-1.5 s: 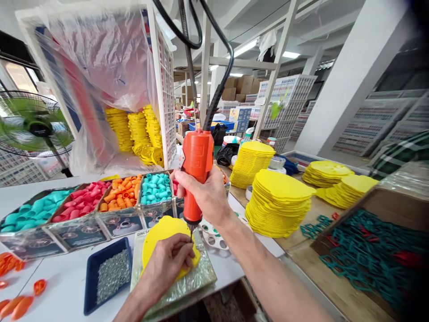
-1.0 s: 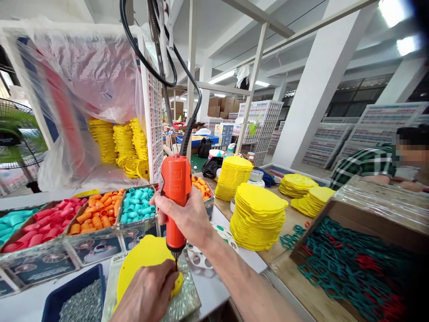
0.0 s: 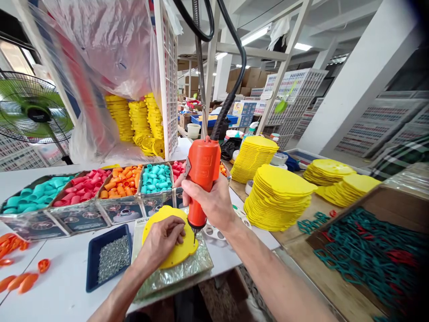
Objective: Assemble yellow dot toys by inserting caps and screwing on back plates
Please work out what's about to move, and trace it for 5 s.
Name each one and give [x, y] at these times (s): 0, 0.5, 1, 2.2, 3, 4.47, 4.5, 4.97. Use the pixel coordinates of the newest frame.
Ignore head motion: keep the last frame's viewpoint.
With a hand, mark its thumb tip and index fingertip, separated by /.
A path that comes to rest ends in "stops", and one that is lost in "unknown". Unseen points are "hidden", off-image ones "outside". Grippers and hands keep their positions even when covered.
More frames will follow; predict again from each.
orange electric screwdriver: [202, 182] [199, 189] [196, 194] [197, 164] [154, 159] [187, 165] stops
left hand: [184, 225]/[187, 230] [183, 227]/[187, 231] [182, 229]/[187, 235] [180, 229]/[178, 229] [137, 270]/[145, 258] [118, 192]/[122, 193] [118, 191]/[123, 192] [113, 245]/[118, 249]
right hand: [180, 182]/[185, 180] [179, 192]/[183, 189] [176, 197]/[180, 193] [178, 165]/[184, 165] [59, 161]/[109, 150] [155, 162]/[168, 155] [156, 162]/[169, 155] [160, 166]/[171, 157]

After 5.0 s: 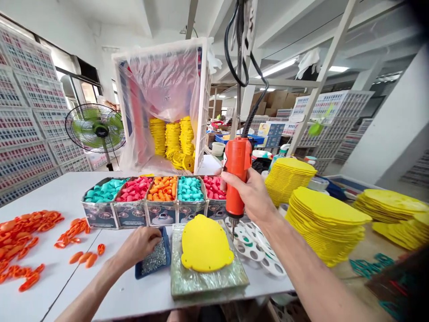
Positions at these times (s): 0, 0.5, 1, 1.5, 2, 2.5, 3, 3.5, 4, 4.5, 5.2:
orange electric screwdriver: [237, 176] [226, 155] [219, 158] [214, 159] [209, 160] [208, 166] [216, 144] [201, 152] stops
yellow dot toy with back plate: [206, 244] [206, 244] [205, 244] [205, 244] [206, 245] [206, 245] [205, 244] [204, 244] [197, 240] [155, 236] [154, 232]
left hand: [161, 238]/[163, 243] [177, 230]/[176, 228] [195, 230]/[192, 219] [200, 217]/[199, 216] [203, 217]/[202, 220] [202, 218]/[203, 220] [202, 223]/[200, 220] [196, 225]/[194, 219] [190, 229]/[188, 221] [151, 227]/[151, 221] [146, 243]/[152, 223]
right hand: [221, 173]/[224, 168] [213, 173]/[215, 166] [209, 180]/[210, 171] unknown

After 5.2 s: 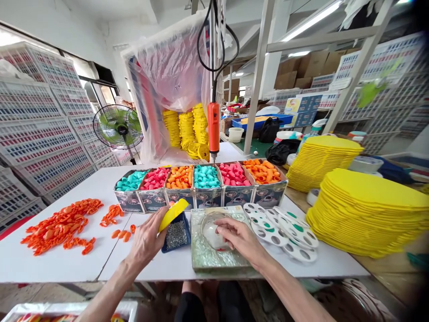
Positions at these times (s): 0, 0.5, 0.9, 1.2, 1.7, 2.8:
yellow dot toy with back plate: [172, 215] [170, 213] [159, 215] [158, 220] [157, 230] [158, 218]
left hand: [166, 224]/[170, 207] [166, 222]/[164, 206] [153, 214]/[149, 206] [154, 220]/[149, 211] [147, 229]/[147, 211] [148, 217]/[150, 208]
right hand: [218, 228]/[214, 226] [218, 228]/[214, 225] [217, 228]/[215, 227] [202, 225]/[200, 222] [167, 229]/[168, 215] [178, 218]/[176, 203]

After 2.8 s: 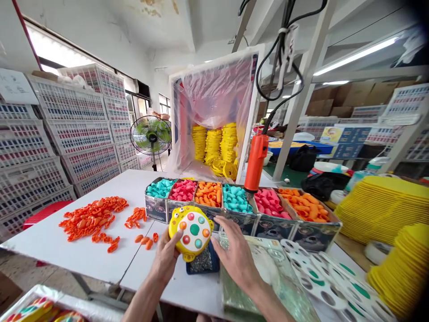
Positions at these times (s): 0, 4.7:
right hand: [215, 237]/[213, 220] [159, 243]/[153, 236]

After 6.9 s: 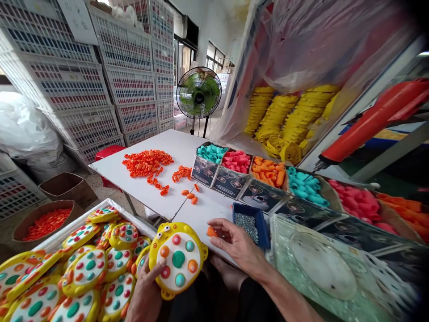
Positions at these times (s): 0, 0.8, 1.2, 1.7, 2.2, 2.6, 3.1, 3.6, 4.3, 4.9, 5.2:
yellow dot toy with back plate: [177, 259] [177, 252] [180, 255] [185, 261] [192, 320] [196, 312] [202, 314] [202, 312] [201, 309] [197, 296] [193, 288]
small orange plastic cap: [212, 232] [212, 243] hidden hidden hidden [213, 259] [202, 266] [204, 272] [208, 267] [215, 261] [223, 264]
left hand: [171, 257]/[162, 242] [172, 257]/[163, 239] [176, 260]/[162, 240] [174, 265]/[168, 245] [178, 305]/[179, 273] [182, 295]/[181, 273] [189, 296]/[188, 277] [192, 298]/[191, 279] [187, 294]/[186, 273] [184, 279]/[182, 263] [179, 269]/[172, 255]
right hand: [208, 238]/[205, 227] [209, 245]/[206, 241] [206, 249]/[201, 251] [206, 255]/[203, 257] unknown

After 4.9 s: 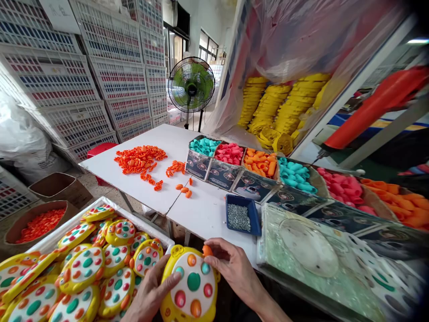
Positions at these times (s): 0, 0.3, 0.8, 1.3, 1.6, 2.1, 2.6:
yellow dot toy with back plate: [191, 284] [188, 278] [188, 275] [189, 274] stops
small orange plastic cap: [208, 251] [216, 253] [223, 253] [219, 252] stops
left hand: [177, 270]/[177, 255] [173, 261]/[167, 248] [172, 262]/[162, 247] [172, 262]/[165, 248] [173, 263]/[165, 248] stops
right hand: [204, 256]/[204, 248] [213, 257]/[212, 248] [220, 257]/[220, 251] [219, 255]/[223, 253] [217, 257]/[215, 250] stops

